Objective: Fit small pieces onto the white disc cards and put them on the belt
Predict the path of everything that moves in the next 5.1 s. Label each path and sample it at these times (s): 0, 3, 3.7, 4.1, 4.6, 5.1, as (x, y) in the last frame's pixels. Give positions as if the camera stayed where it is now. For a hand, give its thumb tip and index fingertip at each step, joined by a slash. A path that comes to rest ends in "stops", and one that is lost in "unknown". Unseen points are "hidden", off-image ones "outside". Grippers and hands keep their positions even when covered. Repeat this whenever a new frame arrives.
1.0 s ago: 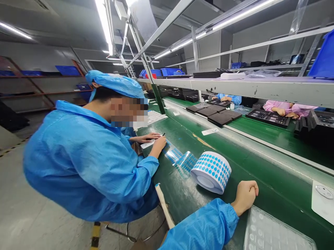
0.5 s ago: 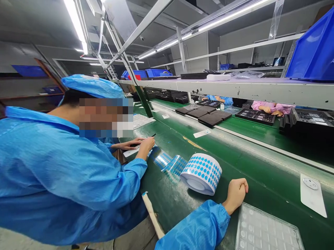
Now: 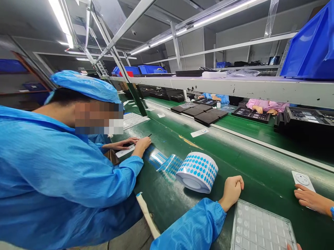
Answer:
white card with disc: (199, 132) (214, 133) outside outside outside outside
right hand: (297, 196)/(284, 190) (220, 134)/(223, 136) outside outside outside outside

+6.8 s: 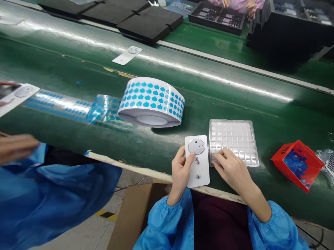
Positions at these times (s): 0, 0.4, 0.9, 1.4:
white card with disc: (197, 161) (200, 164) (217, 169) (222, 172)
left hand: (195, 152)/(194, 151) (198, 154)/(197, 152) (215, 162)/(216, 158) (219, 168)/(222, 161)
right hand: (216, 159)/(214, 160) (223, 159)/(223, 161) (233, 161)/(230, 155) (231, 159)/(233, 156)

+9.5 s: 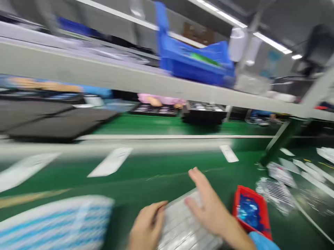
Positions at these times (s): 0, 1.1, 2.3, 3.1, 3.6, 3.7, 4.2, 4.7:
white card with disc: (111, 162) hidden outside outside outside outside outside outside
left hand: (167, 205)/(174, 205) (157, 204)/(164, 198) outside outside outside outside outside outside

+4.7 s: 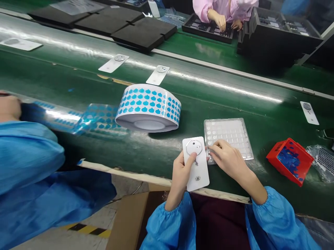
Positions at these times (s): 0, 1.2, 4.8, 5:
white card with disc: (196, 163) (214, 167) (285, 102) (285, 102)
white card with disc: (158, 75) (158, 75) (195, 81) (206, 85)
left hand: (198, 151)/(197, 149) (219, 158)/(220, 152) (188, 146)/(195, 147) (187, 143)/(195, 141)
right hand: (212, 151)/(209, 151) (227, 155)/(226, 155) (183, 76)/(187, 78) (209, 82)/(204, 88)

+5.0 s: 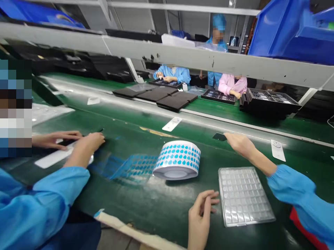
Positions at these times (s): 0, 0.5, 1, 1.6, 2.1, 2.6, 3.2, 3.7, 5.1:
white card with disc: (220, 137) (252, 215) (271, 233) (276, 241) (263, 224) (221, 209) (216, 211) (217, 212) (247, 223)
left hand: (209, 194)/(213, 192) (246, 202)/(241, 194) (257, 221)/(254, 214) (262, 227)/(257, 218) (248, 217)/(239, 207) (212, 203)/(202, 196) (209, 206)/(203, 200) (211, 207)/(204, 201) (236, 222)/(231, 208)
right hand: (226, 139)/(222, 142) (268, 213)/(261, 204) (274, 208)/(271, 211) (277, 218)/(274, 219) (301, 215)/(303, 218) (318, 219)/(317, 222) (236, 201)/(230, 199) (228, 196)/(227, 199) (248, 207)/(247, 206)

